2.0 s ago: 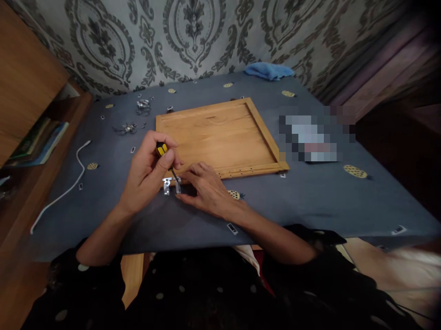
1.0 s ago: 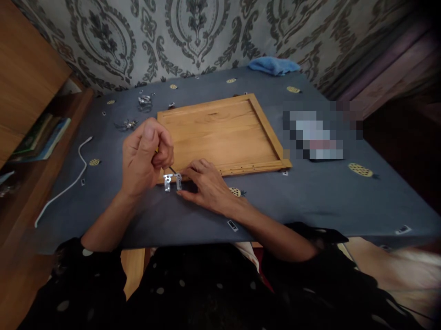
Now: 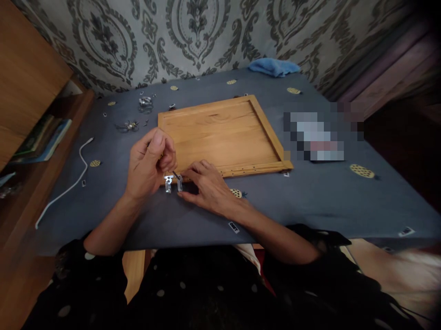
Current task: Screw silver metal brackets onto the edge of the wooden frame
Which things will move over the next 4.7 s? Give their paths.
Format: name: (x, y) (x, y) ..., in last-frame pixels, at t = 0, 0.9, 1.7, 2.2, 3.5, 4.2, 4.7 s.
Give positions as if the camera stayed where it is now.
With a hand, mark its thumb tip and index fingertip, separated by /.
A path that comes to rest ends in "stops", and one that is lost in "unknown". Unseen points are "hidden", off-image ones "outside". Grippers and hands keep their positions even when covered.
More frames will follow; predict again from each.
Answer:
yellow and black screwdriver: (167, 164) (161, 156) (162, 158) (163, 163) (166, 162) (174, 166) (162, 161)
left hand: (165, 130)/(172, 153) (152, 111)/(161, 138) (152, 116)/(162, 142) (171, 139)/(171, 155) (179, 127)/(172, 155) (188, 130)/(174, 168) (148, 107)/(155, 155)

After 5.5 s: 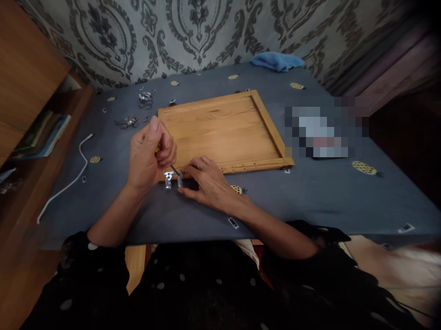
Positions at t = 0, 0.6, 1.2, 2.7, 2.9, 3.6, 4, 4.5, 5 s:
yellow and black screwdriver: (164, 158) (169, 160) (176, 159) (166, 160) (155, 153) (153, 153) (144, 151) (141, 152) (140, 156)
left hand: (161, 110)/(164, 148) (182, 116)/(177, 145) (187, 114)/(179, 157) (163, 115)/(165, 158) (145, 103)/(151, 151) (140, 104)/(153, 148) (126, 99)/(142, 142) (121, 98)/(140, 139) (124, 110)/(144, 141)

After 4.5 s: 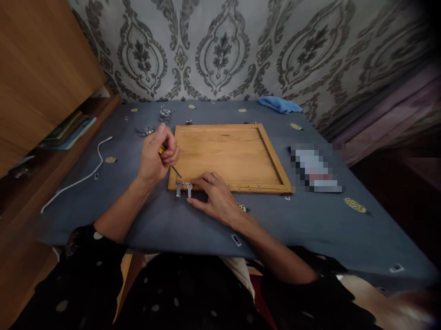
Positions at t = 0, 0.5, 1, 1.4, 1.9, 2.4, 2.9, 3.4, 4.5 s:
yellow and black screwdriver: (168, 159) (166, 162) (162, 168) (165, 165) (167, 160) (171, 156) (175, 155) (174, 155) (168, 156)
left hand: (165, 114)/(169, 148) (167, 124)/(171, 150) (165, 124)/(170, 149) (168, 119)/(170, 149) (168, 118)/(173, 149) (171, 117)/(175, 149) (166, 109)/(177, 149) (166, 108)/(177, 148) (146, 121)/(159, 139)
right hand: (187, 198)/(188, 185) (185, 200)/(188, 182) (200, 186)/(195, 182) (203, 135)/(210, 146) (194, 142)/(202, 153) (191, 151)/(196, 159) (191, 150)/(195, 158) (190, 150)/(196, 158) (181, 160)/(186, 164)

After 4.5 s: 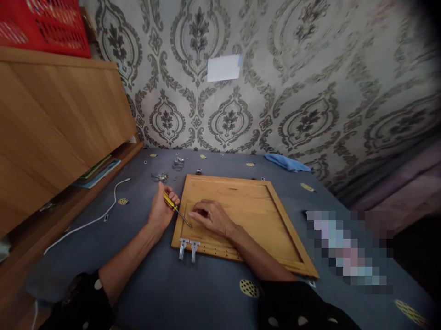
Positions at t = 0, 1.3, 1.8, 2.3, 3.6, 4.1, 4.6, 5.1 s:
yellow and black screwdriver: (176, 209) (192, 200) stops
left hand: (161, 176)/(170, 192) (178, 191)/(177, 189) (180, 151)/(178, 149) (184, 159)/(184, 154) (179, 156)/(176, 155) (178, 154)/(176, 152) (178, 154)/(176, 152) (180, 148)/(179, 150)
right hand: (187, 213)/(192, 217) (198, 208)/(197, 213) stops

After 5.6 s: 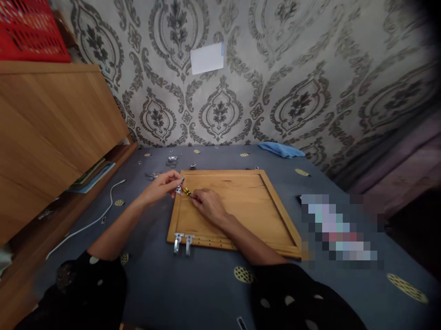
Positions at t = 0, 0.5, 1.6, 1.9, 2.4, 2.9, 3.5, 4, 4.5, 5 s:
silver metal bracket: (179, 189) (195, 219) (198, 246) stops
left hand: (185, 181)/(181, 183) (198, 217)/(203, 203) (199, 260)/(204, 227) (200, 259)/(204, 228) (198, 257)/(205, 227) (196, 256)/(202, 227) stops
right hand: (193, 200)/(192, 201) (197, 220)/(194, 219) (197, 256)/(196, 263) (197, 256)/(198, 265) (209, 251)/(203, 247) (210, 257)/(199, 245) (211, 254)/(200, 246) (213, 254)/(202, 246) (211, 256)/(199, 245) (211, 258)/(199, 248)

